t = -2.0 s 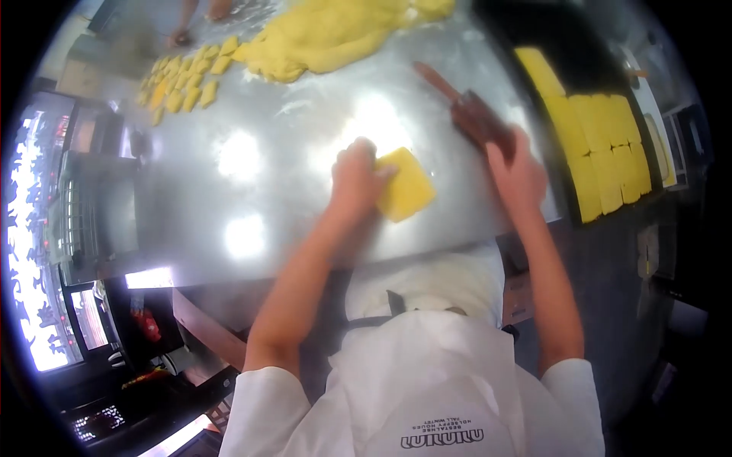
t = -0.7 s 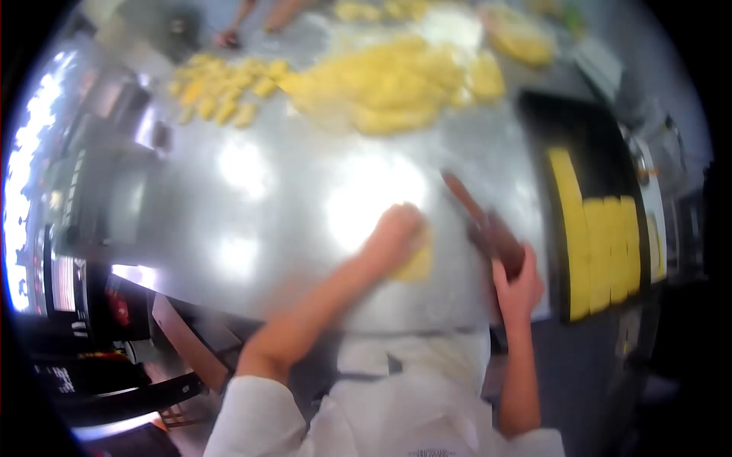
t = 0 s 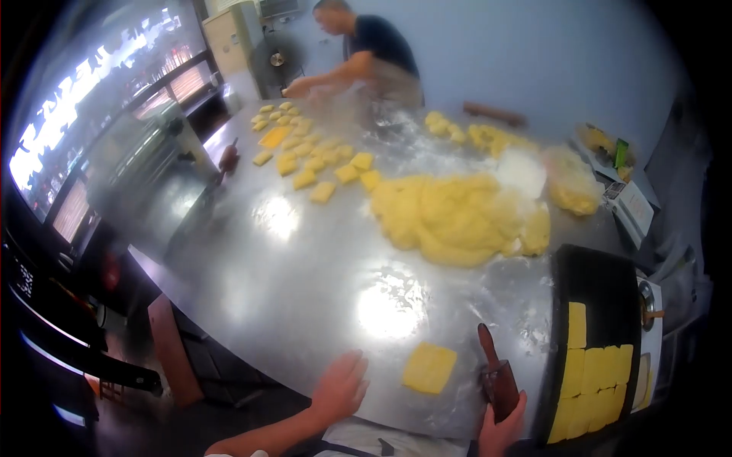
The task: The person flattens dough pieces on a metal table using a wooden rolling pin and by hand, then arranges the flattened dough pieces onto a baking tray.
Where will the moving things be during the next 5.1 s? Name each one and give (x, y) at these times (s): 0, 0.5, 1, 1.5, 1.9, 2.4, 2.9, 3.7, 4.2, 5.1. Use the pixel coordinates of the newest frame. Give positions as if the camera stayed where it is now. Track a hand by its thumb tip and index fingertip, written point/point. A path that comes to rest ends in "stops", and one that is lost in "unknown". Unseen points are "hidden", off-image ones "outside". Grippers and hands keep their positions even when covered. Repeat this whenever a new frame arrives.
wooden rolling pin: (500, 387) (501, 385) (500, 386) (498, 386) (504, 384) (504, 385) (508, 373) (497, 378) (453, 387) (437, 399)
flattened yellow dough sheet: (429, 368) (429, 368) (429, 368) (429, 368) (429, 368) (429, 368) (429, 368) (435, 376) (440, 379) (440, 379)
left hand: (365, 383)/(364, 361) (368, 383)/(371, 364) (368, 382)/(374, 365) (362, 381)/(366, 365) (358, 384)/(363, 367) (360, 385)/(363, 369) (361, 374)/(360, 354) (446, 365)/(429, 335) (391, 351)/(393, 339) (394, 370)/(382, 374)
right hand: (490, 407)/(524, 393) (490, 409)/(526, 391) (492, 408)/(525, 390) (489, 409)/(523, 390) (493, 406)/(529, 391) (491, 406)/(527, 391) (492, 393)/(526, 384) (490, 399)/(516, 381) (459, 405)/(476, 374) (444, 406)/(467, 373)

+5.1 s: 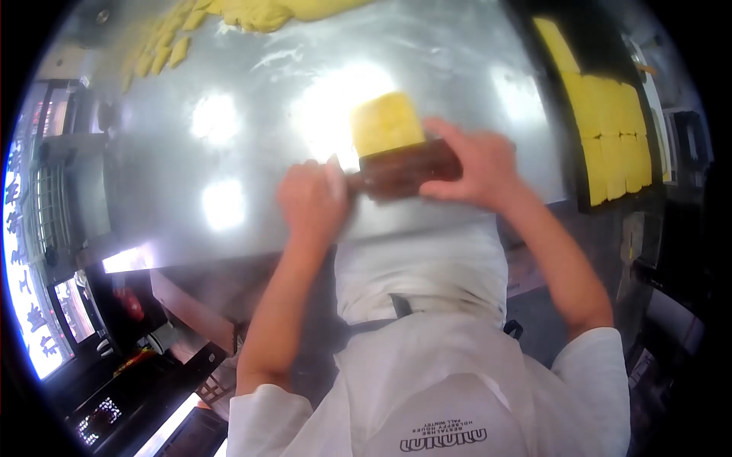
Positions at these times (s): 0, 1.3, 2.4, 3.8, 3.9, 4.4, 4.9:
wooden rolling pin: (408, 169) (495, 104) (438, 161) (410, 174) (412, 181) (413, 170) (470, 123)
flattened yellow dough sheet: (389, 130) (396, 155) (391, 154) (398, 153) stops
left hand: (328, 156)/(322, 171) (388, 151)/(381, 119) (352, 138)/(340, 114) (332, 164)/(327, 179) (335, 167)/(330, 185) (335, 166)/(328, 181) (332, 168)/(314, 138)
right hand: (423, 174)/(428, 114) (503, 132)/(526, 115) (444, 190)/(445, 170) (425, 177)/(436, 127) (425, 190)/(436, 135) (424, 180)/(442, 120) (484, 148)/(490, 127)

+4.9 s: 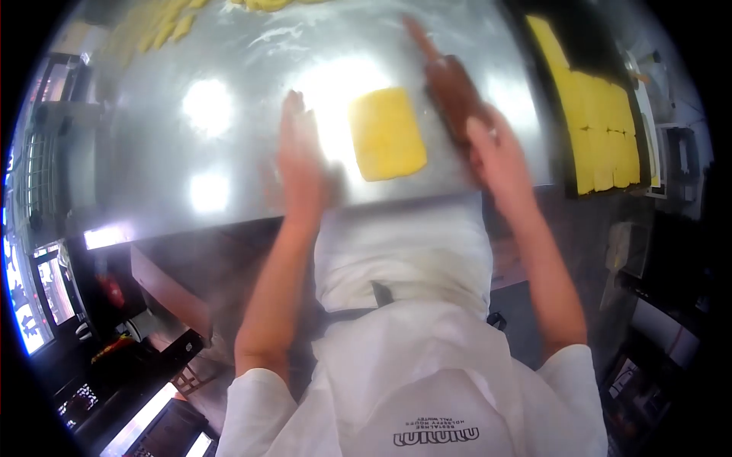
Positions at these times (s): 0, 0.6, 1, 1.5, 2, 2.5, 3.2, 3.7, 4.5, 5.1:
wooden rolling pin: (456, 97) (432, 148) (485, 115) (393, 121) (397, 135) (460, 66) (478, 59) stops
flattened yellow dough sheet: (388, 134) (382, 135) (390, 130) (388, 136) (388, 136) (388, 136) (386, 137) (389, 137) (570, 73) (584, 47)
left hand: (320, 132)/(305, 102) (340, 130)/(330, 107) (426, 123)/(387, 76) (314, 109)/(310, 123) (325, 129)/(313, 151) (354, 88)/(339, 65) (363, 87)/(357, 73) (384, 116)/(368, 98) (561, 34)/(545, 23) (578, 32)/(572, 25)
right hand: (470, 119)/(477, 105) (440, 180)/(444, 160) (486, 150)/(504, 122) (416, 134)/(416, 93) (414, 147)/(424, 96) (467, 85)/(487, 70) (406, 184)/(412, 138) (436, 140)/(441, 112) (570, 101)/(560, 101) (591, 64)/(590, 72)

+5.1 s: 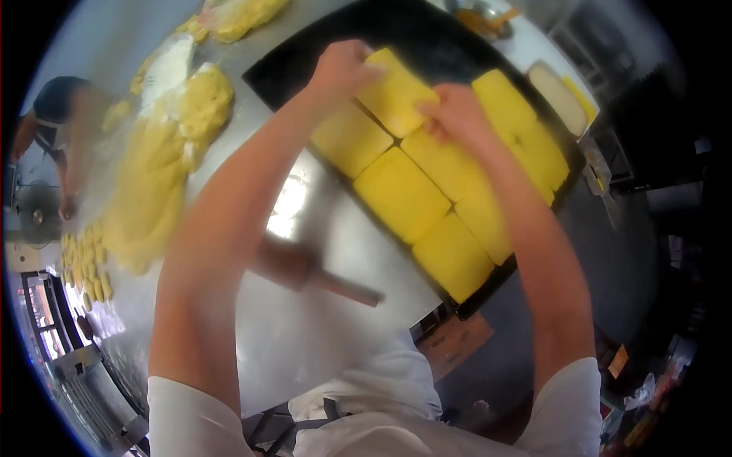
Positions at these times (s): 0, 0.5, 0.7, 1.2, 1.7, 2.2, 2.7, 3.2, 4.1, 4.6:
left hand: (381, 69)/(372, 64) (377, 73)/(367, 68) (374, 71)/(369, 66) (363, 98)/(357, 72) (395, 142)/(370, 96) (398, 140)/(369, 95) (396, 141)/(371, 96) (415, 165)/(397, 117) (400, 169)/(395, 123) (283, 352)/(270, 326)
right hand: (419, 106)/(425, 114) (414, 100)/(434, 111) (422, 100)/(441, 110) (430, 108)/(441, 110) (378, 70)/(378, 60) (376, 70)/(377, 62) (379, 68)/(381, 61) (395, 63)/(392, 54) (434, 82)/(428, 68) (424, 69)/(418, 60)

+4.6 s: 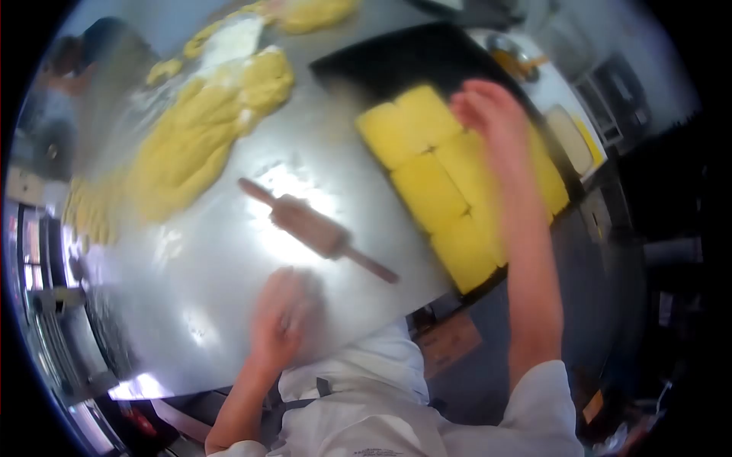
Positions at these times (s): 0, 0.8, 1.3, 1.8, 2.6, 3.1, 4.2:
small yellow dough piece: hidden (100, 244) (115, 229) (166, 274) (226, 310) stops
small yellow dough piece: hidden (126, 183) (126, 183) (126, 183) (135, 173) hidden (197, 279)
left hand: (302, 307)/(300, 276) (144, 280)/(131, 277) (114, 214)/(116, 224) (174, 275)/(176, 263) (123, 181)/(137, 166) (125, 211)/(119, 208) (111, 238)/(103, 239)
right hand: (471, 92)/(466, 85) (316, 263)/(311, 227) (314, 250)/(310, 212) (320, 251)/(319, 211) stops

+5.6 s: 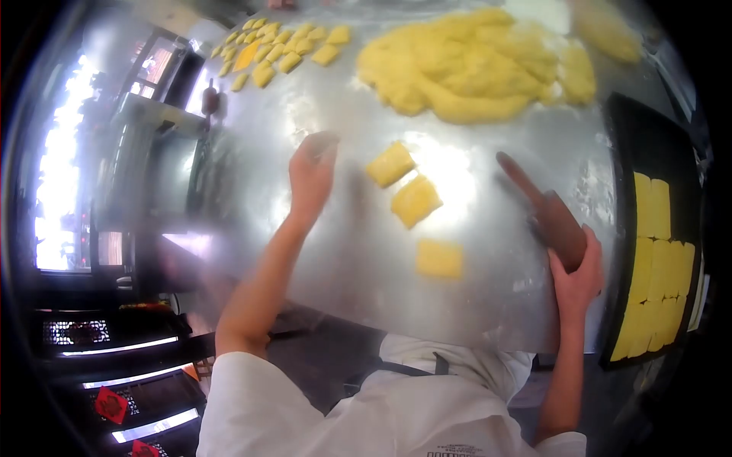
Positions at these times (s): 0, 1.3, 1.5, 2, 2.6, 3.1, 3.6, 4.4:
wooden rolling pin: (560, 231) (560, 238) (560, 232) (578, 246) (582, 271) stops
small yellow dough piece: (326, 54) (336, 66) (349, 86) (498, 192) (496, 190) (500, 192) (521, 220) (520, 259)
left hand: (337, 150)/(332, 133) (340, 60)/(335, 65) (348, 77)/(341, 77) (511, 176)/(506, 157) (512, 189)/(489, 172) (509, 193)/(491, 177) (535, 221)/(525, 200) (514, 275)/(524, 234)
right hand: (557, 255)/(586, 226) (560, 261)/(587, 230) (557, 254)/(586, 227) (568, 270)/(601, 252) (571, 294)/(605, 278) (573, 293)/(606, 282) (570, 293)/(605, 280) (574, 288)/(607, 276)

